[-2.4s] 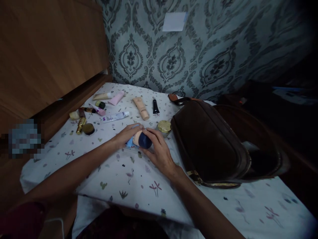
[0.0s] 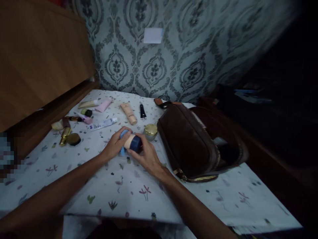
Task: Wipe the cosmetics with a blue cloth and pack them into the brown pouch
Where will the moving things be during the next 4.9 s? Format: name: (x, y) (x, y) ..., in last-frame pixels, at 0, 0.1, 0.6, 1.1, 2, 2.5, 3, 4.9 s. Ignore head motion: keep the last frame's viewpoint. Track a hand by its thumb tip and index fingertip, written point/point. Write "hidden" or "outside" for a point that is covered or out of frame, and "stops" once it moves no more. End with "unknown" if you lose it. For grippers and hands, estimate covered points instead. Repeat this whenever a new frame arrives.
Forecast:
blue cloth: (123, 141) (123, 142) (139, 132) (184, 125) (195, 138) (195, 137) (196, 138) hidden
beige bottle with dark blue cap: (133, 143) (133, 143) (153, 140) (227, 128) (197, 111) (191, 113) (192, 114) (198, 117)
left hand: (132, 131)/(133, 134) (132, 130)/(133, 134) (145, 130)/(147, 127) (190, 105)/(191, 110) (201, 143)/(212, 138) (201, 143)/(215, 137) (201, 143)/(215, 137) unknown
right hand: (128, 149)/(133, 135) (128, 151)/(132, 135) (152, 130)/(145, 135) (213, 129)/(210, 117) (191, 121)/(190, 110) (190, 124)/(186, 115) (191, 126)/(182, 113) (149, 151)/(145, 146)

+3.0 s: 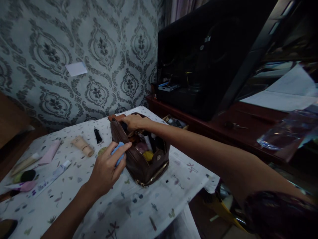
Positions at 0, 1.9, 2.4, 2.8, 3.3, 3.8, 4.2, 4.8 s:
blue cloth: (118, 152) hidden (96, 156) (94, 168) (90, 184) (90, 174) (91, 171) (94, 168)
frosted glass jar with gold lid: (102, 153) (102, 153) (105, 156) (103, 166) (92, 177) (95, 171) (96, 169) (98, 160)
right hand: (130, 134)/(121, 126) (99, 182)/(95, 179) (101, 164)/(105, 148) (97, 172)/(98, 157) (92, 181)/(85, 171) (88, 184)/(92, 167) (88, 180)/(94, 164) (93, 164)/(99, 155)

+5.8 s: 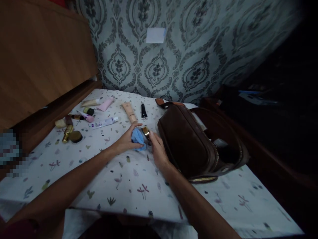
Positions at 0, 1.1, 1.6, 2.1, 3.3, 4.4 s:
blue cloth: (139, 138) (143, 145) (143, 144) (141, 142) (139, 139) (141, 141)
frosted glass jar with gold lid: (145, 134) (149, 141) (149, 141) (147, 138) (146, 134) (147, 138)
left hand: (144, 146)/(143, 125) (149, 152)/(145, 138) (149, 153)/(146, 137) (148, 149)/(144, 134) (146, 146)/(141, 131) (147, 149)/(143, 132)
right hand: (150, 131)/(145, 135) (154, 134)/(148, 138) (153, 134)/(148, 136) (150, 132)/(151, 127) (148, 134)/(149, 127) (163, 128)/(152, 139)

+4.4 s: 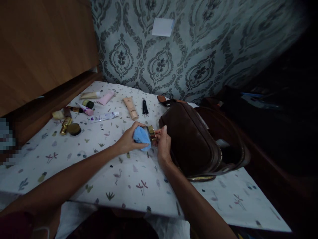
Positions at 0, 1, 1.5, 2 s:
blue cloth: (142, 137) (141, 137) (142, 137) (136, 136)
left hand: (148, 145)/(145, 128) (146, 145)/(145, 129) (148, 140)/(148, 129) (145, 127)/(144, 132)
right hand: (166, 125)/(153, 135) (153, 128)/(149, 126) (150, 130)/(146, 128) (146, 137)/(143, 127)

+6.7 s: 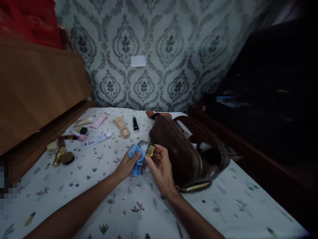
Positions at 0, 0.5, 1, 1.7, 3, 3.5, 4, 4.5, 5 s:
blue cloth: (136, 159) (138, 159) (174, 158) (182, 169) (177, 170) (177, 170) (177, 170) (178, 168) (181, 169)
frosted glass jar with gold lid: (147, 149) (154, 152) (218, 154) (201, 141) (185, 133) stops
left hand: (142, 151)/(142, 155) (150, 165)/(148, 144) (172, 157)/(193, 146) (184, 165)/(201, 151) (175, 162)/(193, 149) (173, 162)/(194, 149) (177, 164)/(193, 149) (178, 163)/(196, 150) (183, 166)/(199, 150)
right hand: (146, 155)/(153, 146) (159, 158)/(159, 146) (223, 163)/(225, 143) (197, 149)/(197, 134) (187, 156)/(179, 154) (183, 159)/(177, 157) (188, 155)/(183, 159) (208, 191)/(200, 182) (206, 184)/(199, 176)

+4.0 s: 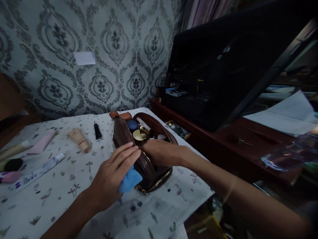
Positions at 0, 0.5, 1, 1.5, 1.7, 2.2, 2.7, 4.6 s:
blue cloth: (130, 180) (129, 179) (131, 180) (97, 181) (90, 173) (81, 171) (29, 161) (46, 155)
small green bottle with black cap: (10, 165) (10, 165) (10, 165) (10, 165) (10, 165) (10, 165) hidden (59, 149)
left hand: (132, 171)/(142, 151) (132, 170)/(143, 151) (135, 173)/(145, 151) (94, 181)/(104, 165) (85, 178)/(93, 163) (77, 173)/(80, 168) (16, 170)/(18, 160) (48, 147)/(50, 143)
right hand: (145, 154)/(141, 159) (162, 186)/(156, 180) (159, 181)/(154, 174) (150, 163)/(147, 152) (121, 188)/(111, 178) (69, 188)/(65, 183) (74, 190)/(71, 192) (80, 190)/(73, 196)

